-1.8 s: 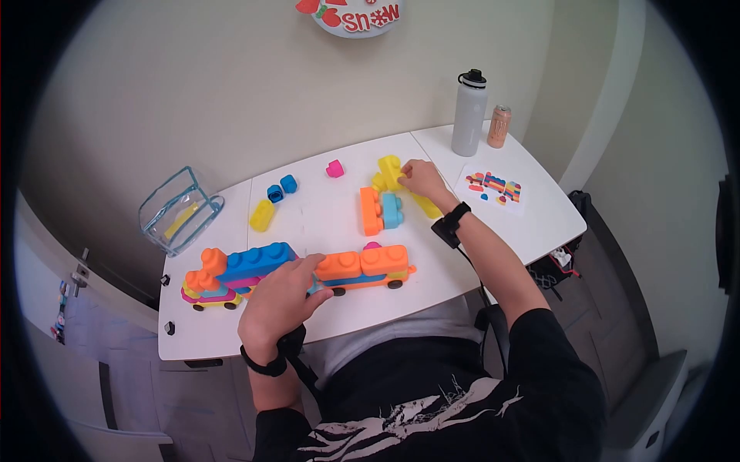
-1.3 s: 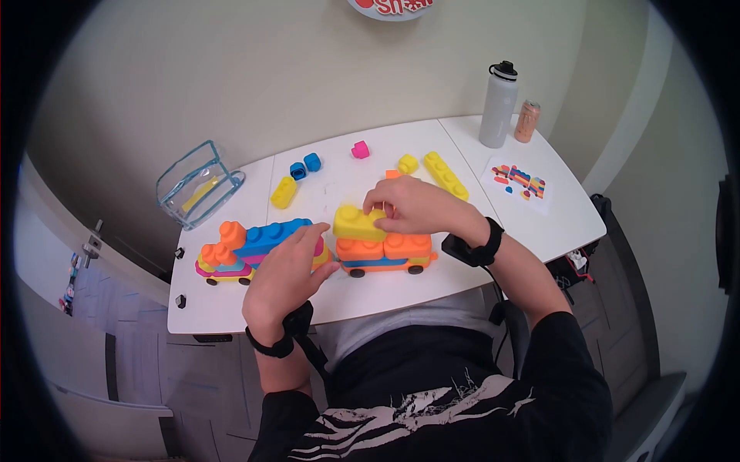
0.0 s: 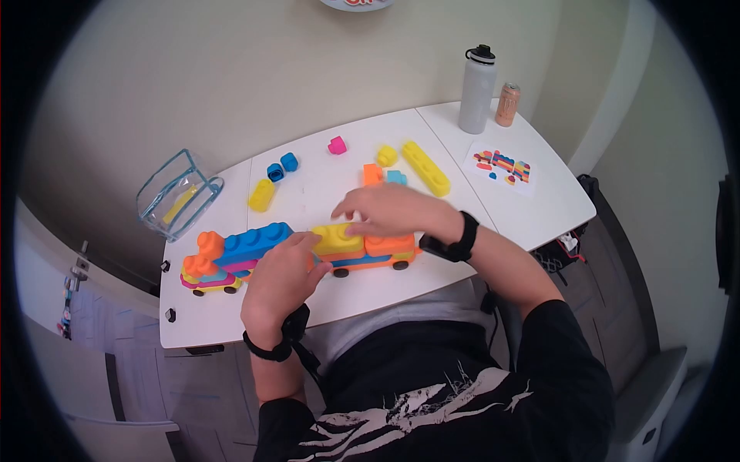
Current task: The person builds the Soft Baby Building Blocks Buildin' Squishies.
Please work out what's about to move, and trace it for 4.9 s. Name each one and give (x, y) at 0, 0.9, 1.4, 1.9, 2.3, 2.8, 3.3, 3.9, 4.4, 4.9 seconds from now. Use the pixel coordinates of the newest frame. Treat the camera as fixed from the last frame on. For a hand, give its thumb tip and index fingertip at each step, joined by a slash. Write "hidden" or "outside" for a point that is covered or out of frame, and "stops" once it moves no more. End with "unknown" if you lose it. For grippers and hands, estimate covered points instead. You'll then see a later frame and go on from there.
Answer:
blue single-stud block: (289, 162) (289, 162) (287, 163) (303, 166) (318, 161) (343, 204) (341, 213) (324, 222) (329, 229) (335, 231)
yellow single-stud block: (386, 155) (386, 155) (386, 155) (386, 155) (386, 155) (386, 155) (385, 157) (385, 178) (374, 230) (374, 231)
left hand: (326, 265)/(317, 234) (278, 255)/(276, 231) (269, 254)/(271, 231) (276, 251)/(276, 223) (295, 251)/(296, 221) (349, 223)/(336, 188) (337, 232)/(334, 195) (326, 232)/(319, 202) (328, 234)/(324, 206) (334, 241)/(330, 210)
right hand: (351, 227)/(342, 212) (315, 160)/(308, 138) (297, 174)/(279, 152) (305, 164)/(298, 154) (329, 160)/(312, 137) (369, 148)/(360, 143) (394, 154)/(380, 147) (389, 185)/(378, 151) (382, 238)/(375, 209) (382, 243)/(374, 210)

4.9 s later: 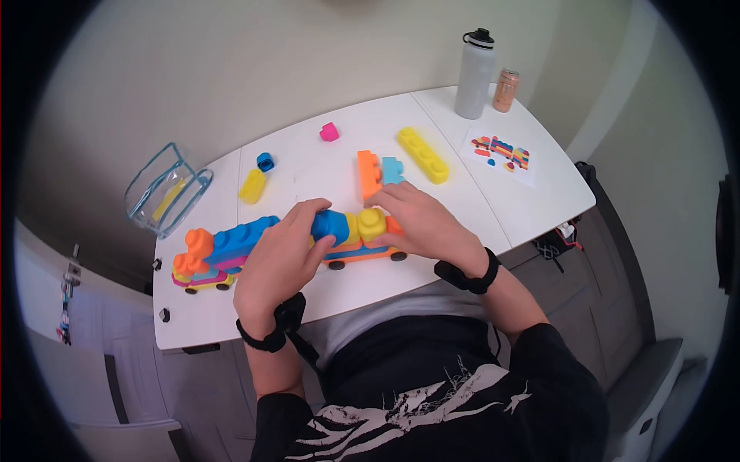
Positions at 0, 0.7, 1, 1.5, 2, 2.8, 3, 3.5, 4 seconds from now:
blue single-stud block: (331, 226) (373, 219) (406, 212) (401, 218) (398, 222) (393, 230) stops
long yellow four-stud block: (423, 155) (423, 155) (423, 155) (423, 155) (423, 155) (422, 155) (420, 155) (380, 164) (350, 218)
left hand: (330, 237)/(324, 203) (370, 242)/(352, 197) (341, 241)/(330, 208) (344, 245)/(335, 217) (343, 248)/(334, 220) (315, 256)/(309, 227) (315, 254)/(309, 225) (297, 243)/(293, 208) (300, 248)/(300, 206)
right hand: (380, 237)/(371, 202) (379, 239)/(365, 190) (413, 223)/(395, 192) (408, 230)/(394, 200) (406, 235)/(394, 208) (437, 176)/(433, 155) (435, 175)/(432, 159) (429, 180)/(423, 164) (405, 212)/(392, 200)

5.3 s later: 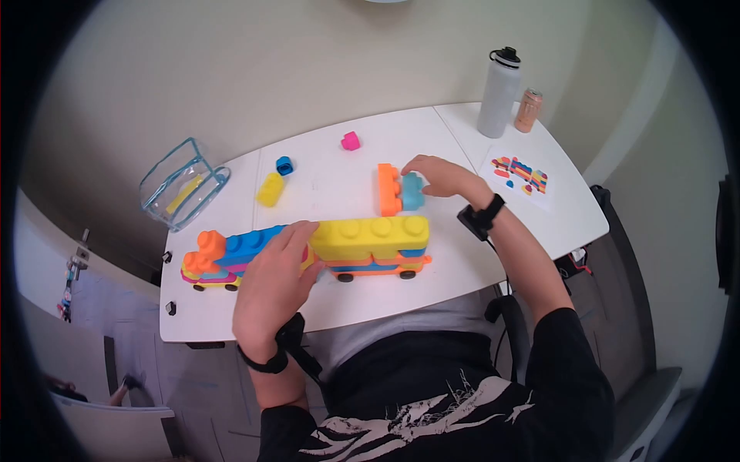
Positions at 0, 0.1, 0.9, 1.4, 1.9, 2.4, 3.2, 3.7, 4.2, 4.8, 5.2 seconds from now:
yellow two-stud block: (345, 254) (345, 254) (345, 254) (345, 254) (345, 254) (345, 254) (345, 254) (345, 254) (345, 254) (357, 252) (433, 233)
blue single-stud block: (412, 252) (412, 252) (412, 252) (412, 252) (412, 252) (412, 252) (412, 252) (412, 252) (412, 252) (422, 236) (495, 209)
yellow single-stud block: (385, 253) (385, 253) (385, 253) (385, 253) (385, 253) (385, 253) (385, 253) (385, 253) (385, 253) (397, 241) (475, 217)
long yellow four-stud block: (370, 234) (370, 234) (370, 234) (370, 234) (370, 234) (370, 234) (370, 234) (370, 234) (370, 234) (378, 233) (459, 211)
light blue two-stud block: (412, 191) (411, 194) (427, 188) (380, 201) (366, 222) (365, 223) (365, 223) (365, 223) (365, 223) (386, 209) (475, 185)
pink single-stud block: (350, 141) (350, 141) (350, 141) (350, 141) (350, 141) (350, 141) (360, 131) (423, 212) (411, 221) (428, 202) (508, 177)
multicolored block train: (301, 254) (301, 254) (301, 254) (301, 254) (301, 254) (301, 254) (301, 254) (301, 254) (301, 254) (295, 250) (375, 234)
left hand: (317, 263)/(314, 223) (315, 266)/(313, 225) (317, 260)/(313, 223) (361, 231)/(353, 187) (345, 235)/(354, 199) (332, 248)/(332, 192) (309, 256)/(305, 207) (301, 256)/(294, 209) (300, 253)/(291, 207) (299, 268)/(294, 227) (274, 255)/(269, 224)
right hand: (425, 188)/(403, 171) (429, 201)/(399, 179) (439, 190)/(434, 173) (393, 190)/(399, 173) (381, 140)/(388, 148) (362, 150)/(347, 132) (363, 136)/(357, 119) (436, 218)/(418, 181) (422, 235)/(403, 200) (445, 209)/(428, 177) (519, 189)/(510, 147)

